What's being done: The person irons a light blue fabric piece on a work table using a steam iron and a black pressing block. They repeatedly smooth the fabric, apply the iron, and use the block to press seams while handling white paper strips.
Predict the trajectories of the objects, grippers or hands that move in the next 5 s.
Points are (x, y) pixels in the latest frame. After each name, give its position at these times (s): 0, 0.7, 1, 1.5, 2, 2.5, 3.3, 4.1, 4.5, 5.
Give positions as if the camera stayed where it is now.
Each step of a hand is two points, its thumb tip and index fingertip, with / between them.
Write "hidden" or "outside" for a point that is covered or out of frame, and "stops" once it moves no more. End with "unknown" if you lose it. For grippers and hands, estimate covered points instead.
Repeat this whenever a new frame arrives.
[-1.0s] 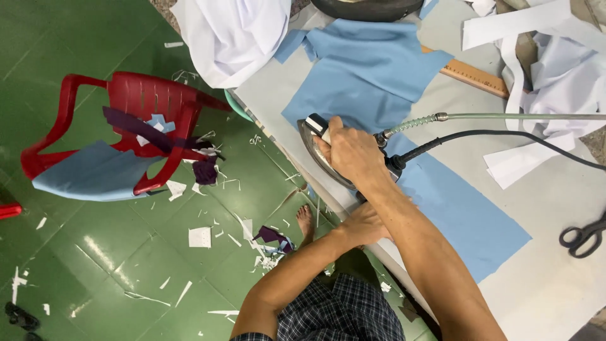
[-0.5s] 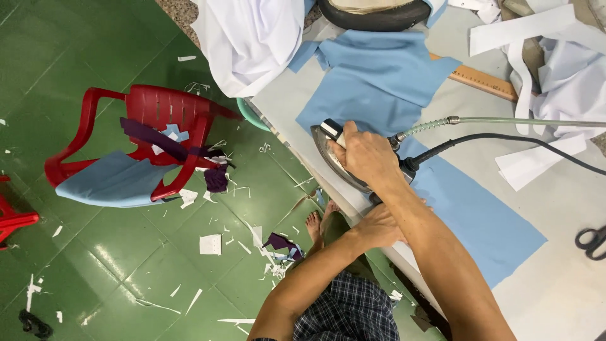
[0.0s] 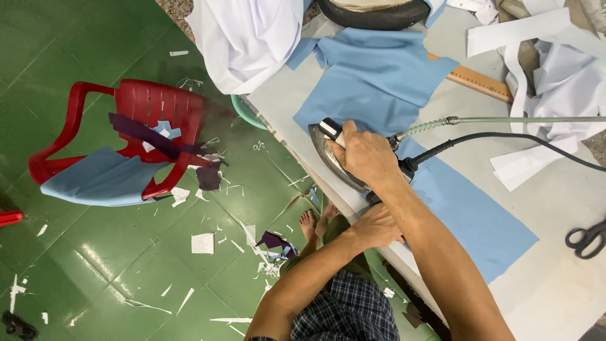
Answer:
steam iron: (353, 163) (355, 160) (358, 161) (356, 160) (357, 161) (397, 196) (462, 268) (461, 273) (459, 268) (433, 232)
black pressing block: (383, 214) (398, 221) (405, 219) (405, 224) (355, 244) (312, 138) (364, 179) (361, 178) (347, 161) (320, 134)
left hand: (414, 243)/(409, 230) (419, 245)/(420, 225) (428, 245)/(425, 228) (424, 244)/(417, 237) (363, 271)/(367, 233) (321, 157)/(336, 130) (356, 200)/(384, 179) (354, 193)/(382, 176) (337, 180)/(367, 157) (313, 159)/(339, 128)
right hand: (330, 145)/(350, 140) (333, 146)/(350, 137) (331, 147)/(352, 140) (328, 147)/(352, 142) (330, 146)/(351, 141) (369, 191)/(389, 185) (442, 259)/(458, 259) (443, 264)/(458, 259) (444, 263)/(453, 245) (413, 230)/(429, 214)

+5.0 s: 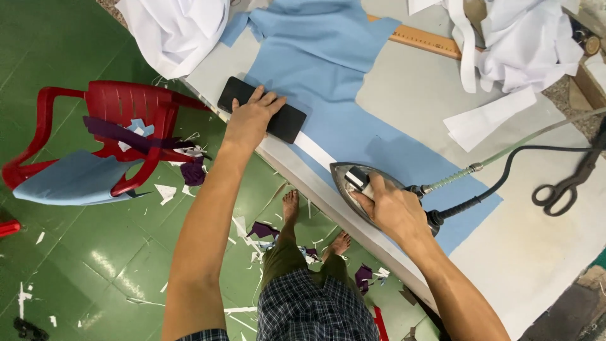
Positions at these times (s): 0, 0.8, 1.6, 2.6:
steam iron: (376, 197) (362, 191) (426, 249) (433, 254)
black pressing block: (262, 110) (281, 129) (339, 174) (344, 179)
left hand: (259, 137)/(282, 102) (278, 145)/(304, 123) (337, 188)/(362, 169) (333, 200)/(369, 170)
right hand: (354, 197)/(373, 180) (337, 184)/(357, 177) (405, 244)/(423, 236) (414, 251)/(434, 246)

